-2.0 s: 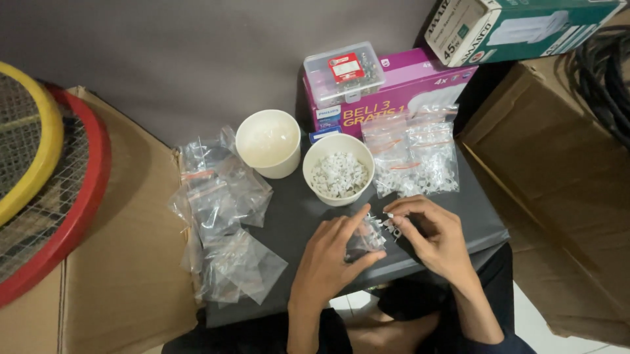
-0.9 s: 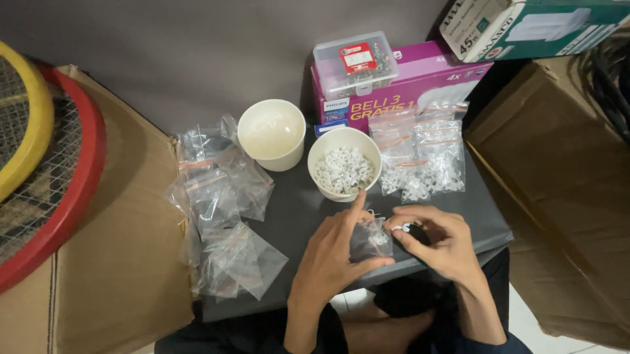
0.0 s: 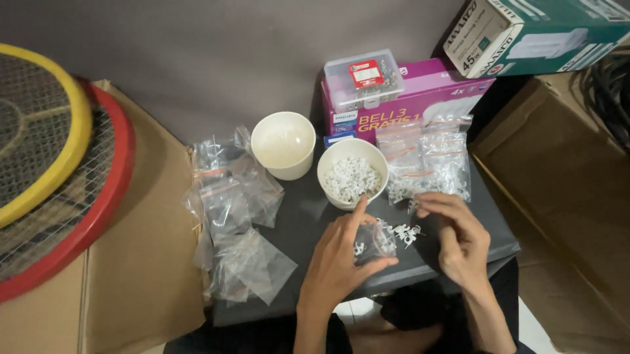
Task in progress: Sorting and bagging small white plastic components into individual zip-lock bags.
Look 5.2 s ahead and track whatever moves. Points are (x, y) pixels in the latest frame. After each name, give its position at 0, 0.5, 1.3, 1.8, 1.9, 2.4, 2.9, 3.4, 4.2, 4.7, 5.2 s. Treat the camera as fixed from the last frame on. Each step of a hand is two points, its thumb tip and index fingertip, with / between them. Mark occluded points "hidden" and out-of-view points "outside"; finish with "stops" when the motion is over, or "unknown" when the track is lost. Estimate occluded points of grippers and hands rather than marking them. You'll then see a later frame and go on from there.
small zip-lock bag with white clips: (375, 241) (375, 237) (387, 237) (387, 233) (383, 231) (384, 235) (378, 237) (379, 232) (373, 220) stops
left hand: (395, 262)/(366, 196) (395, 259)/(360, 190) (391, 254)/(365, 203) (386, 253)/(365, 208) (383, 252)/(362, 210) (386, 249)/(375, 219) (367, 237)/(365, 221) (368, 237)/(370, 225) (363, 224)/(365, 224) (361, 232)/(366, 226) (368, 226)/(375, 223)
right hand: (446, 221)/(421, 209) (452, 221)/(409, 210) (423, 226)/(403, 230) (407, 235)/(416, 203) (394, 246)/(411, 200) (390, 250)/(400, 198) (469, 224)/(464, 198) (467, 214)/(462, 204) (449, 206)/(445, 195) (441, 209)/(425, 199) (387, 228)/(387, 200)

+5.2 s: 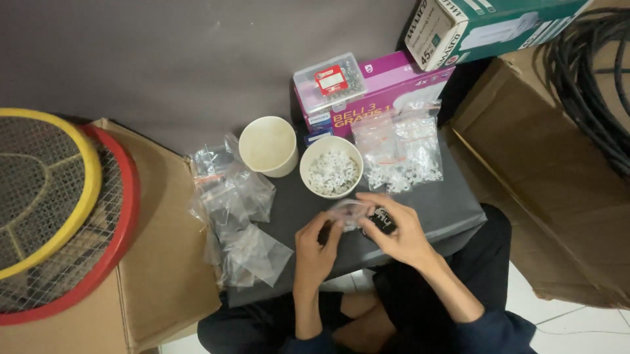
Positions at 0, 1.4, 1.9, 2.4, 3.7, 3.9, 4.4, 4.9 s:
small zip-lock bag with white clips: (349, 214) (350, 220) (342, 223) (343, 224) (342, 232) (351, 221) (430, 174) (430, 174)
left hand: (341, 221)/(348, 217) (352, 225)/(351, 210) (329, 219)/(344, 216) (329, 221)/(345, 216) (329, 222)/(340, 221) (330, 229)/(334, 210) (341, 226)/(338, 211) (334, 222)/(336, 210)
right hand: (360, 220)/(357, 196) (364, 215)/(368, 191) (394, 218)/(388, 207) (390, 218)/(390, 212) (352, 229)/(347, 204) (365, 218)/(367, 191) (447, 172)/(468, 139) (358, 244)/(368, 204)

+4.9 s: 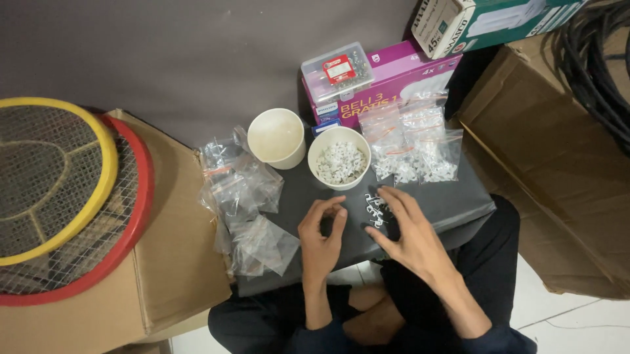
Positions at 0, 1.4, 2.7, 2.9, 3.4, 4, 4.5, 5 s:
left hand: (344, 208)/(346, 197) (344, 211)/(345, 199) (354, 212)/(333, 175) (353, 210)/(332, 176) (355, 212)/(317, 175) stops
right hand: (368, 231)/(377, 192) (383, 207)/(379, 202) (336, 168)/(327, 159) (336, 171)/(334, 163) (334, 179)/(333, 173) (337, 180)/(331, 168) (330, 178)/(336, 175) (337, 174)/(336, 172)

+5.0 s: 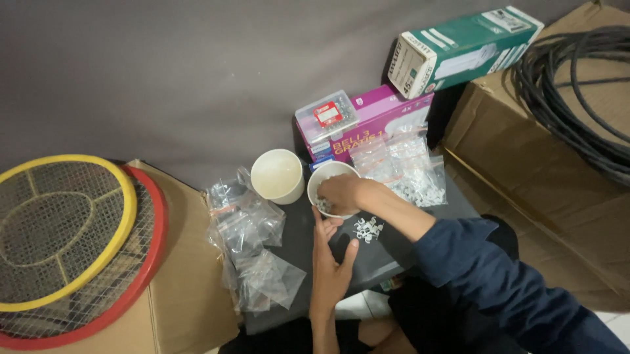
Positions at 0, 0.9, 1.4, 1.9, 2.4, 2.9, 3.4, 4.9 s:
handful of white plastic clips: hidden (327, 198) (327, 182) (329, 188) (332, 185) (379, 206) (375, 217) hidden
left hand: (353, 237)/(312, 206) (350, 237)/(311, 205) (342, 239)/(338, 224) (341, 238)/(310, 209) stops
right hand: (334, 207)/(333, 205) (333, 206)/(322, 197) (319, 191)/(310, 184) (327, 199)/(319, 192) (326, 195)/(317, 191) (362, 216)/(348, 215) (368, 227)/(360, 218) (353, 244)/(354, 213)

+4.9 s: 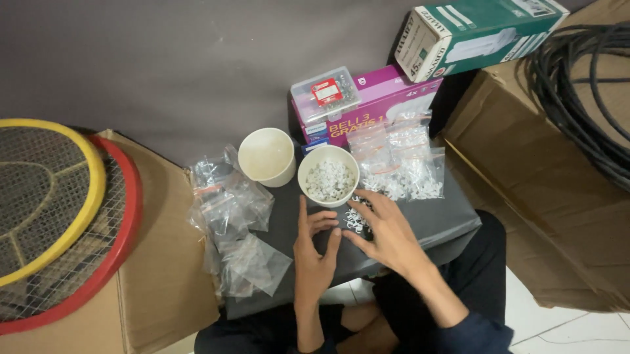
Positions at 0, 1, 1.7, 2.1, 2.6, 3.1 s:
empty clear zip-lock bag: hidden hidden (242, 204) (242, 204) (242, 202) (313, 224)
left hand: (336, 228)/(302, 195) (335, 229)/(301, 196) (302, 237)/(302, 220) (242, 197)/(222, 185) (234, 187)/(227, 187) (302, 216)/(298, 212)
right hand: (344, 233)/(347, 201) (349, 227)/(352, 200) (403, 208)/(380, 199) (403, 203)/(382, 201) (401, 199)/(381, 204) (412, 203)/(397, 198)

